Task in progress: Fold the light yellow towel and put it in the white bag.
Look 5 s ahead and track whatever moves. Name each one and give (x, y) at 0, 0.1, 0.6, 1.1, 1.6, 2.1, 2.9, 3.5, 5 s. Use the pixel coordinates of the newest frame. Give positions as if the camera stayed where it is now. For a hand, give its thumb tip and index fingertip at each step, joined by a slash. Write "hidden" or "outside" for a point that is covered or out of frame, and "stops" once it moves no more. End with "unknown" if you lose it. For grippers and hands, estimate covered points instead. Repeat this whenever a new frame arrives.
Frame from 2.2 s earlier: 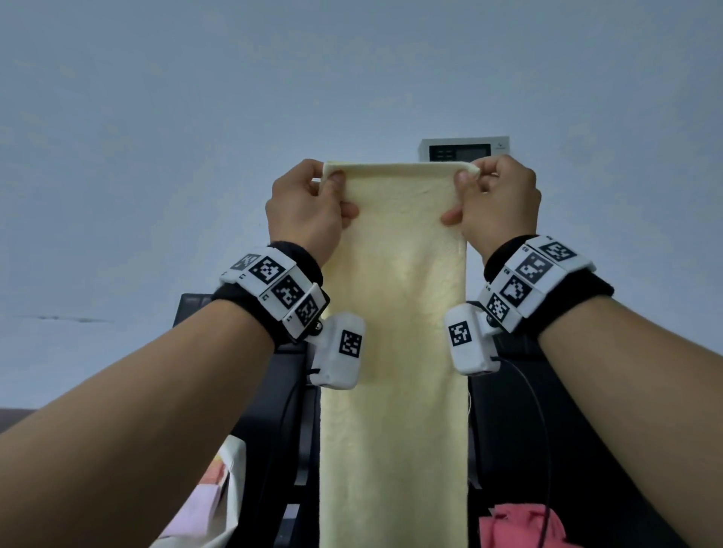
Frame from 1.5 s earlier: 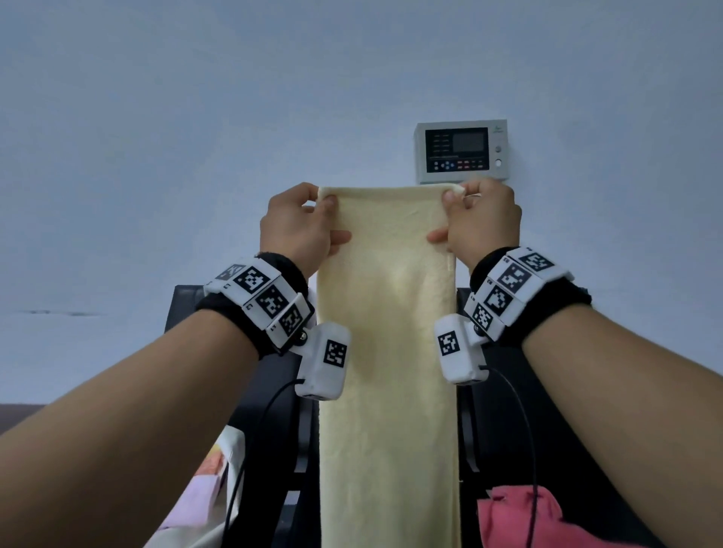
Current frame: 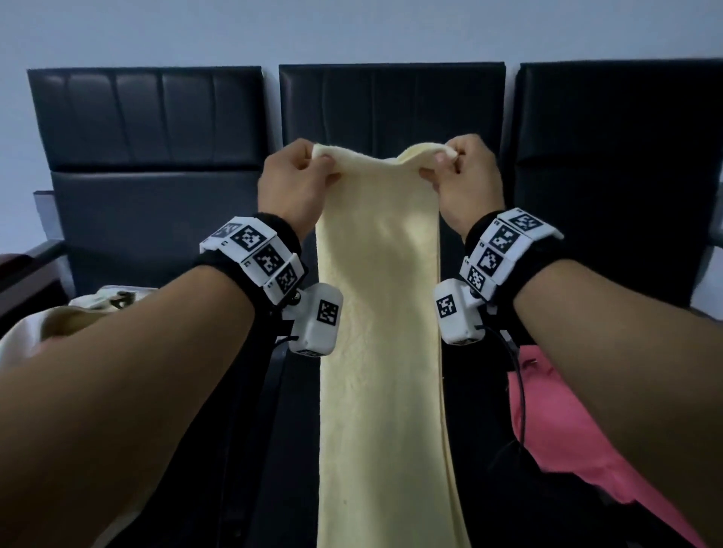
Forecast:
light yellow towel: (382, 379) (381, 364) (375, 326) (379, 363) (393, 455) (393, 526) (394, 521) (391, 484) (378, 377)
left hand: (333, 161)/(331, 175) (337, 167)/(334, 181) (332, 178)/(332, 187) (344, 243)/(344, 252) (339, 343)/(336, 358) (341, 473)/(336, 480) outside (365, 531)/(359, 496) (358, 392)/(354, 396)
right hand: (446, 150)/(443, 155) (435, 162)/(433, 167) (409, 170)/(408, 173) (417, 234)/(418, 235) (444, 334)/(445, 338) (460, 467)/(456, 474) outside (448, 526)/(449, 533) (407, 387)/(416, 383)

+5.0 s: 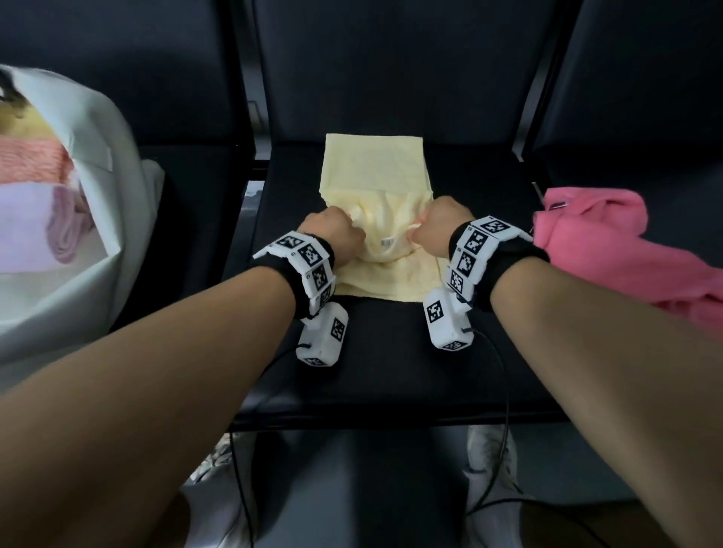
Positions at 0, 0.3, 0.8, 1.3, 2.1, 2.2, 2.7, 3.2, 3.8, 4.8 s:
light yellow towel: (378, 215) (382, 223) (384, 235) (385, 242) (390, 250) (390, 253) (387, 257) (381, 256) (377, 239) (379, 217)
left hand: (354, 231)/(348, 237) (336, 243)/(338, 253) (341, 303)/(345, 301) (344, 298)/(334, 291) (333, 259)/(351, 258) (334, 261)/(349, 257) (323, 259)/(328, 243) (324, 214)/(320, 221) (332, 187)/(328, 195) (370, 254)/(367, 226)
right hand: (414, 227)/(425, 224) (438, 235)/(442, 231) (453, 295)/(447, 286) (441, 297)/(456, 298) (458, 265)/(433, 261) (462, 259)/(440, 261) (438, 283)/(448, 252) (442, 259)/(435, 239) (423, 214)/(425, 219) (386, 226)/(394, 211)

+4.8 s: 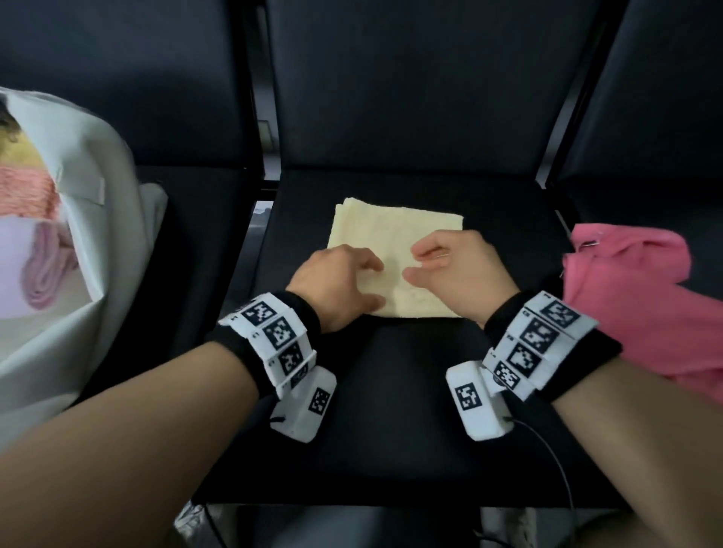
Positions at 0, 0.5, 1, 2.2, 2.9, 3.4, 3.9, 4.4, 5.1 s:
light yellow towel: (394, 258) (393, 257) (393, 265) (412, 322) (416, 328) (410, 316) (390, 304) (321, 325) outside
left hand: (383, 297)/(380, 265) (366, 288)/(373, 283) (364, 307)/(360, 285) (382, 301)/(367, 287) (411, 372)/(404, 319) (391, 326)/(397, 304) (362, 310)/(374, 285) (264, 346)/(281, 314) outside
right hand: (401, 269)/(410, 251) (405, 320)/(399, 277) (402, 282)/(406, 287) (447, 306)/(469, 301) (424, 359)/(423, 314) (433, 357)/(428, 310) (393, 324)/(404, 307) (318, 346)/(324, 327) outside

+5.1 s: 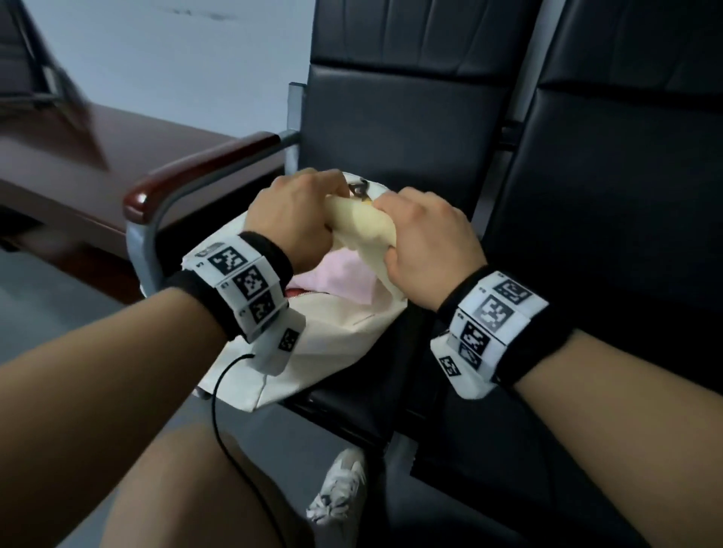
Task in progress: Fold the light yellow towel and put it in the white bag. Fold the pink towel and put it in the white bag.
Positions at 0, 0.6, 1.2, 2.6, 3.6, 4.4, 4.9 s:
light yellow towel: (361, 226) (343, 236) (367, 231) (320, 221) stops
pink towel: hidden hidden hidden outside (683, 398) (664, 400) (676, 382)
left hand: (317, 224)/(349, 201) (322, 225)/(332, 208) (358, 220)/(357, 221) outside (563, 308)/(539, 326) (578, 302)/(550, 313) (565, 267)/(556, 287)
right hand: (396, 245)/(378, 215) (353, 240)/(348, 219) (370, 239)/(366, 222) outside (555, 333)/(561, 333) (582, 321)/(579, 331) (603, 334)/(627, 353)

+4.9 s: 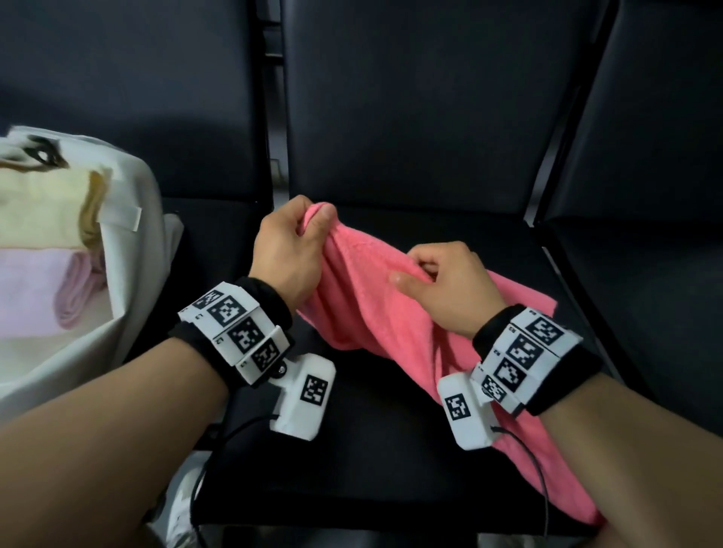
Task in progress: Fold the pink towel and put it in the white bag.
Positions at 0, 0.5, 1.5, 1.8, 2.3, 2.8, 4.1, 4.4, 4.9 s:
pink towel: (424, 328) (415, 335) (419, 340) (415, 339) (413, 338) (397, 314) (394, 312) (394, 312) (400, 323)
left hand: (329, 205)/(324, 233) (396, 282)/(400, 262) (418, 282)/(406, 268) (378, 245)/(377, 258) (388, 260)/(387, 265) (365, 226)/(362, 227) (318, 219)/(315, 232) (317, 216)/(310, 209) (373, 252)/(370, 270)
right hand: (388, 272)/(414, 286) (367, 260)/(366, 266) (392, 277)/(407, 260) (391, 281)/(384, 263) (390, 272)/(385, 265) (412, 253)/(419, 276) (420, 241)/(415, 251) (448, 238)/(437, 249) (399, 253)/(402, 253)

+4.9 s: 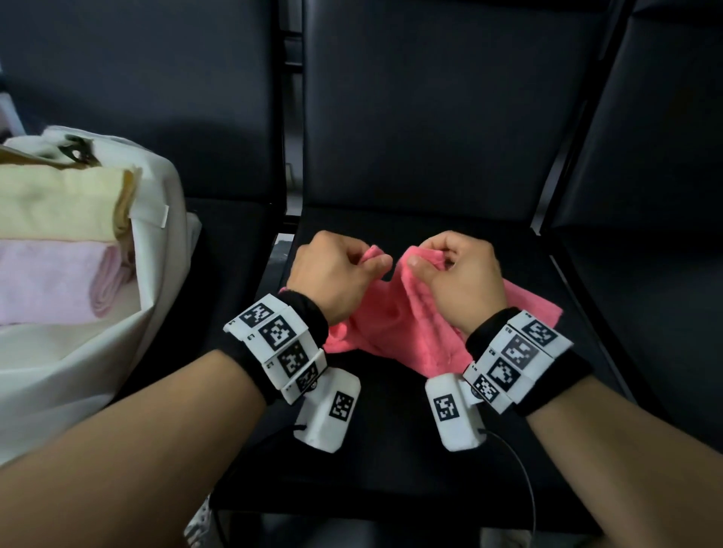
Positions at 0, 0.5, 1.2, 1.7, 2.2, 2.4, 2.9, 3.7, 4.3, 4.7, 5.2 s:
pink towel: (412, 322) (416, 331) (416, 334) (416, 334) (414, 334) (413, 335) (411, 338) (403, 305) (414, 285) (433, 288) (521, 290)
left hand: (389, 253)/(385, 270) (394, 263)/(400, 260) (403, 253)/(396, 252) (399, 272)/(393, 254) (389, 261)/(384, 246) (389, 261)/(385, 250) (364, 255)/(373, 253) (361, 252)/(351, 260) (352, 212)/(355, 227) (362, 198)/(372, 202) (423, 57)/(434, 71)
right hand: (413, 256)/(416, 256) (400, 255)/(394, 257) (402, 259)/(393, 261) (395, 254)/(400, 257) (397, 253)/(382, 264) (396, 252)/(385, 267) (379, 271)/(382, 255) (420, 226)/(418, 233) (475, 198)/(468, 220) (502, 219)/(500, 213) outside

